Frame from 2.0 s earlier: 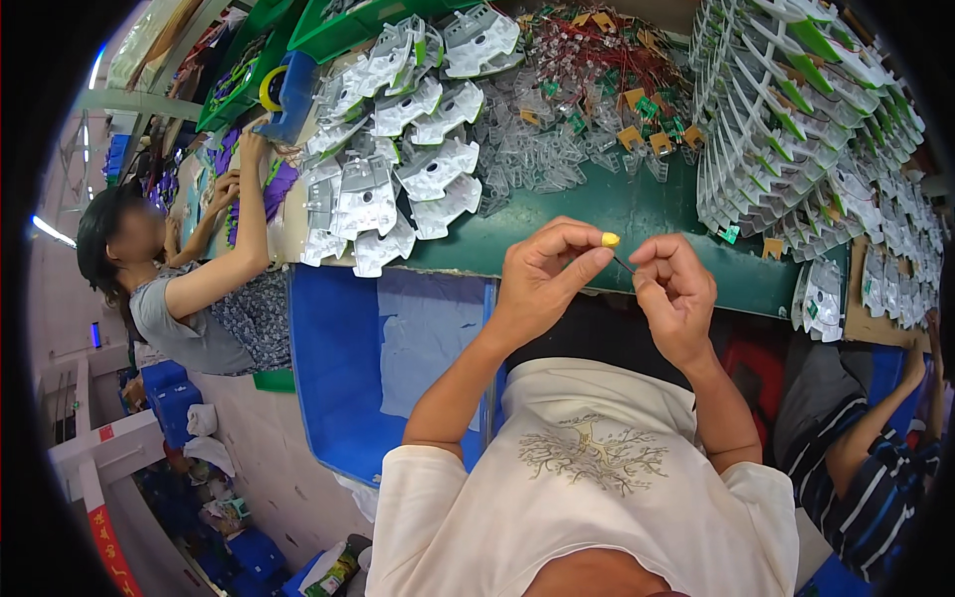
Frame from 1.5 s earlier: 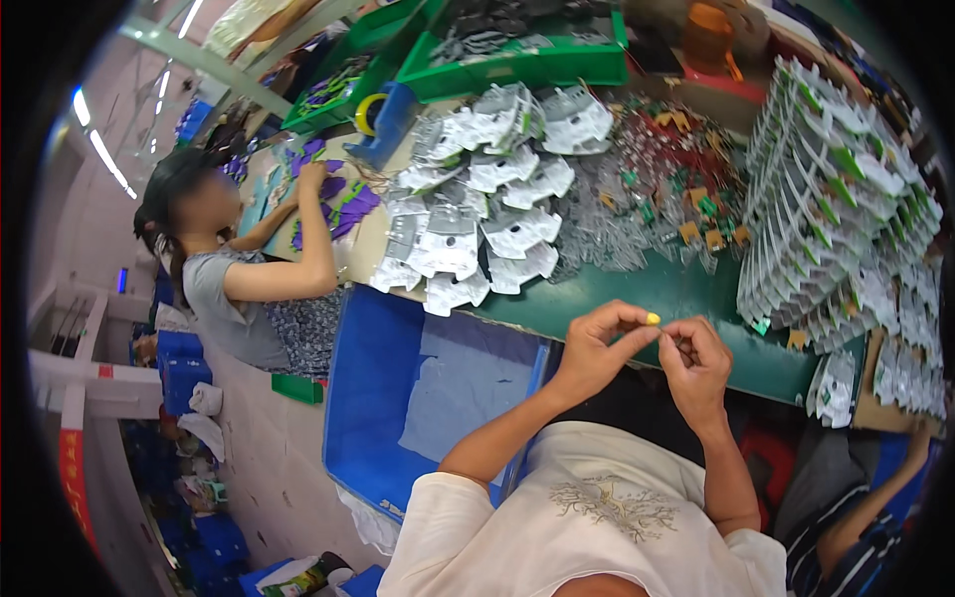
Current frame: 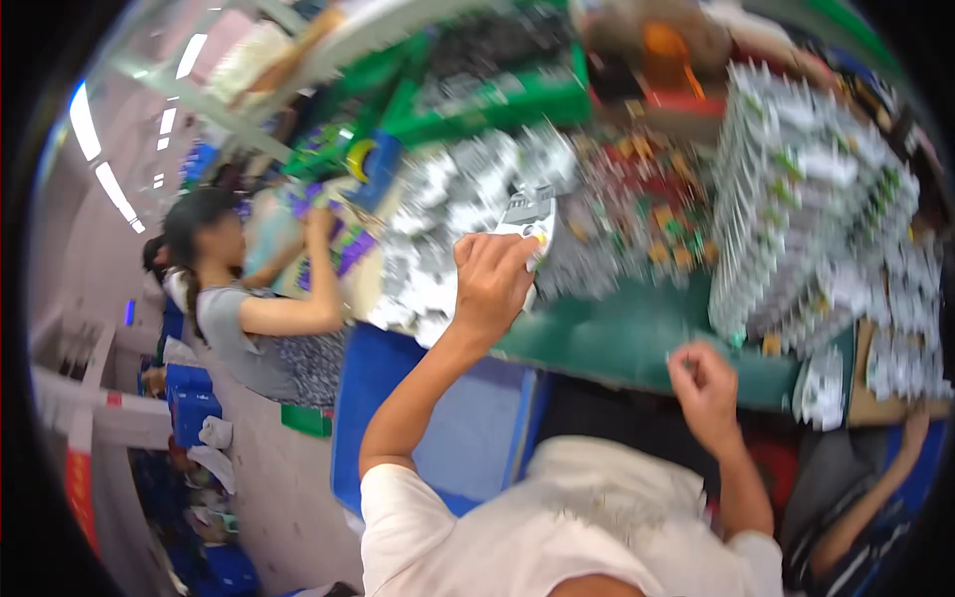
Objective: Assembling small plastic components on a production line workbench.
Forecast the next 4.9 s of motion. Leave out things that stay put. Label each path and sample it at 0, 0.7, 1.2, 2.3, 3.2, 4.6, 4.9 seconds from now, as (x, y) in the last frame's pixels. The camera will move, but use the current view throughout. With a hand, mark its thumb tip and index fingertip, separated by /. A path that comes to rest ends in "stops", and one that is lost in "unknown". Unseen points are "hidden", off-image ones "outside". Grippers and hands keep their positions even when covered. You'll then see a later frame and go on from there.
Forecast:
white plastic housing with green trim: (522, 231) (622, 372) (618, 370) (624, 369) (631, 368) (751, 407) (832, 382)
thin wire with small circuit board: (671, 358) hidden hidden hidden hidden (732, 430) (819, 392)
left hand: (526, 268)/(538, 245) (619, 409)/(622, 381) (599, 290)/(611, 284) (597, 370)/(611, 353) (621, 364)/(630, 334) (607, 337)/(618, 321) (630, 352)/(641, 342)
right hand: (673, 368)/(676, 366) (639, 381)/(641, 373) (645, 372)/(637, 366) (649, 370)/(638, 358) (645, 384)/(652, 362) (781, 436)/(787, 430) (847, 416)/(850, 413)

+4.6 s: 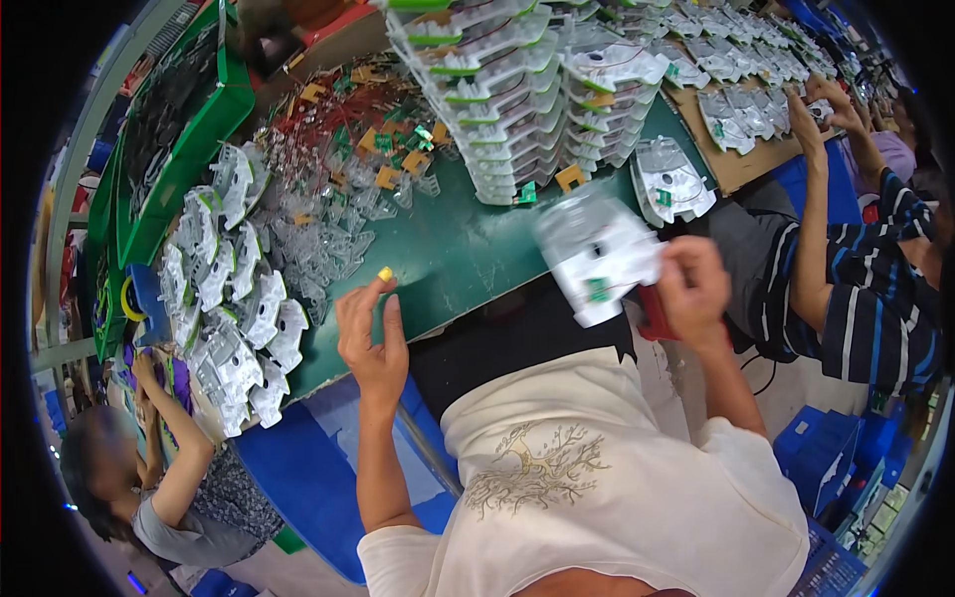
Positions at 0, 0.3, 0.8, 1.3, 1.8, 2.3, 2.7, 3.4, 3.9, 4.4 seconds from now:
white plastic housing with green trim: (600, 254) (681, 169) (668, 178) (661, 116) hidden hidden hidden hidden hidden hidden
thin wire with small circuit board: (597, 288) (673, 187) hidden hidden hidden hidden hidden hidden hidden hidden
thin wire with small circuit board: hidden hidden hidden hidden hidden hidden hidden (384, 130) (348, 166) (386, 213)
short stack of white housings: (670, 182) (670, 182) (670, 182) (667, 127) hidden hidden hidden hidden hidden hidden
left hand: (393, 298)/(388, 278) (429, 293)/(429, 277) (414, 310)/(411, 299) (416, 303)/(416, 293) (417, 296)/(412, 290) (437, 294)/(432, 287) (439, 289)/(438, 286) (451, 300)/(449, 292) (437, 290)/(433, 285) (432, 291)/(424, 282)
right hand: (659, 258)/(661, 249) (723, 191)/(725, 187) (695, 216)/(683, 223) (682, 148)/(671, 153) (801, 229)/(793, 155) unknown

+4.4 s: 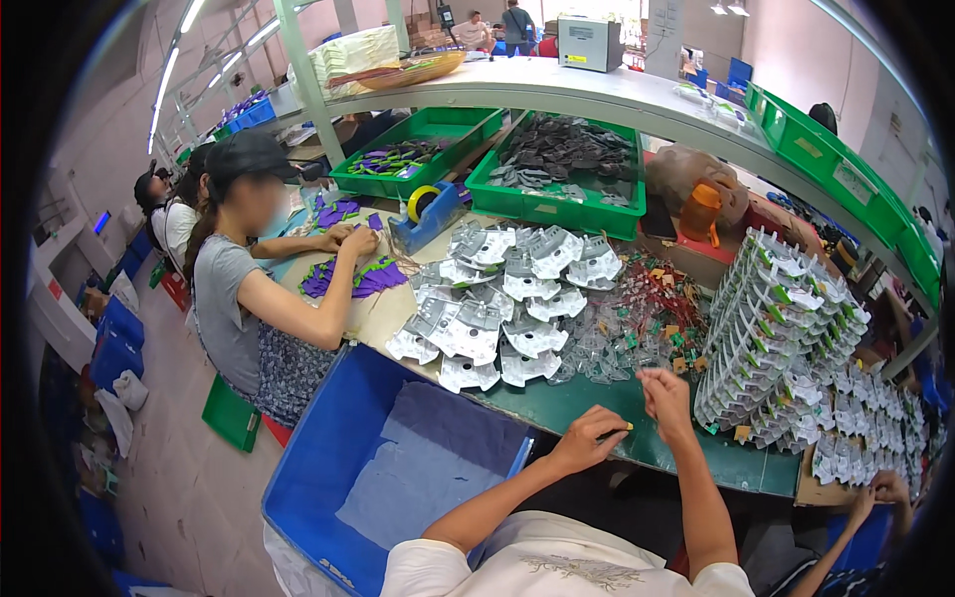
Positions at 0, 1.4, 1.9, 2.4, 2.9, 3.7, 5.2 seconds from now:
white plastic housing with green trim: (548, 251) (548, 251) (548, 251) (554, 251) (593, 302) (612, 435) (612, 445)
thin wire with small circuit board: (640, 375) (631, 412) (620, 426) (649, 406) (666, 435) hidden hidden
left hand: (620, 436)/(624, 427) (623, 417)/(624, 407) (614, 430)/(618, 422) (567, 275)/(563, 249) (574, 333)/(586, 315) (604, 459)/(605, 441) (592, 445)/(604, 434)
right hand: (643, 378)/(636, 377) (637, 422)/(641, 409) (623, 434)/(622, 429) (649, 410)/(650, 411) (667, 439)/(666, 440) (620, 451)/(621, 441) (621, 448)/(619, 437)

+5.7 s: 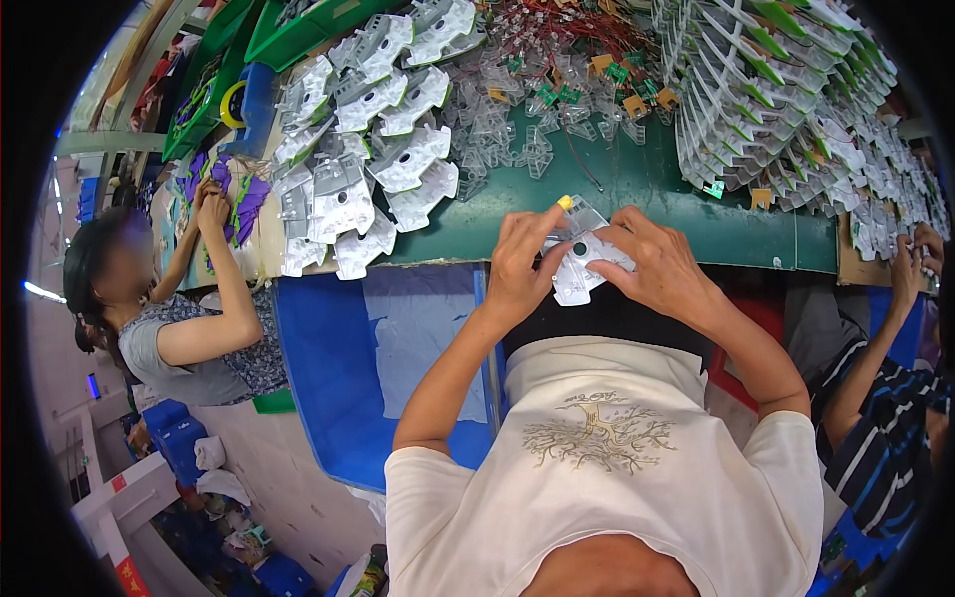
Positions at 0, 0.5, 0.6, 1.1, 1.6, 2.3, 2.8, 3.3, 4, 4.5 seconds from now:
white plastic housing with green trim: (582, 251) (585, 252) (586, 251) (589, 251) (823, 250) (856, 182) hidden hidden hidden hidden
thin wire with small circuit board: (586, 169) (586, 169) (586, 169) (586, 169) (586, 169) (586, 169) (585, 143) (654, 167) (629, 217) (618, 221)
left hand: (564, 246)/(564, 203) (570, 250)/(593, 205) (570, 252)/(593, 207) (556, 242)/(581, 203) (576, 249)/(584, 230) (577, 256)/(582, 241) (551, 266)/(555, 253) (583, 252)/(587, 237) (615, 225)/(615, 207) (610, 228)/(606, 210)
right hand: (599, 265)/(607, 241) (621, 274)/(607, 264) (611, 285)/(598, 276) (628, 257)/(635, 244) (854, 284)/(856, 283) (839, 211)/(836, 205) (584, 155)/(593, 147) (657, 175)/(652, 158) (640, 230)/(635, 220) (620, 231)/(620, 224)

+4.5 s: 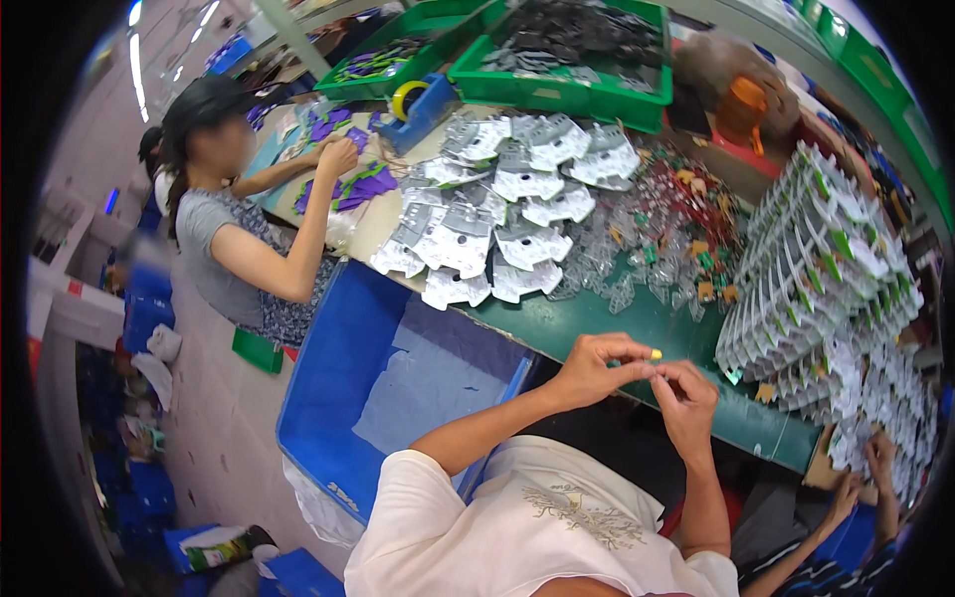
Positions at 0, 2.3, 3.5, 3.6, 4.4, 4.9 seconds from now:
white plastic housing with green trim: (552, 143) (614, 380) (622, 384) stops
left hand: (649, 371)/(651, 357) (621, 335)/(624, 314) (611, 378)/(622, 360) (612, 375)/(626, 350) (616, 378)/(645, 353) (610, 378)/(650, 356)
right hand: (654, 376)/(656, 371) (637, 392)/(635, 383) (638, 389)/(649, 379) (635, 397)/(648, 384) (650, 385)/(654, 383) (651, 399)/(649, 393)

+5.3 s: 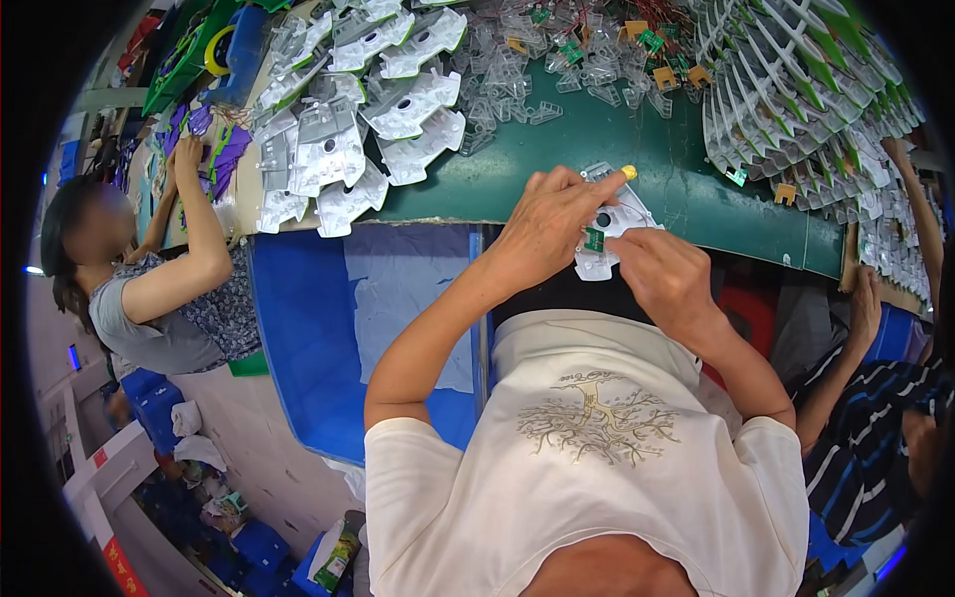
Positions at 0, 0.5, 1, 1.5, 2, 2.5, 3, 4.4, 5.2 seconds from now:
white plastic housing with green trim: (609, 222) (607, 221) (862, 245) (851, 183) hidden hidden hidden hidden hidden
thin wire with small circuit board: (594, 239) (588, 238) (852, 249) hidden hidden hidden hidden hidden hidden
thin wire with small circuit board: hidden hidden hidden hidden hidden (562, 45) (592, 103) (586, 194) (610, 206)
left hand: (583, 220)/(621, 172) (577, 204)/(606, 172) (584, 199)/(593, 186) (582, 207)/(588, 194) (600, 209)/(607, 198) (603, 215)/(610, 204) (583, 184)/(588, 168) (581, 207)/(577, 187) outside
right hand: (624, 259)/(617, 245) (650, 231)/(654, 219) (877, 279)/(880, 276) (877, 203)/(876, 198) (614, 98)/(613, 86) (569, 41)/(571, 45) (627, 136)/(624, 133) (595, 203)/(590, 193) (621, 213)/(622, 208)

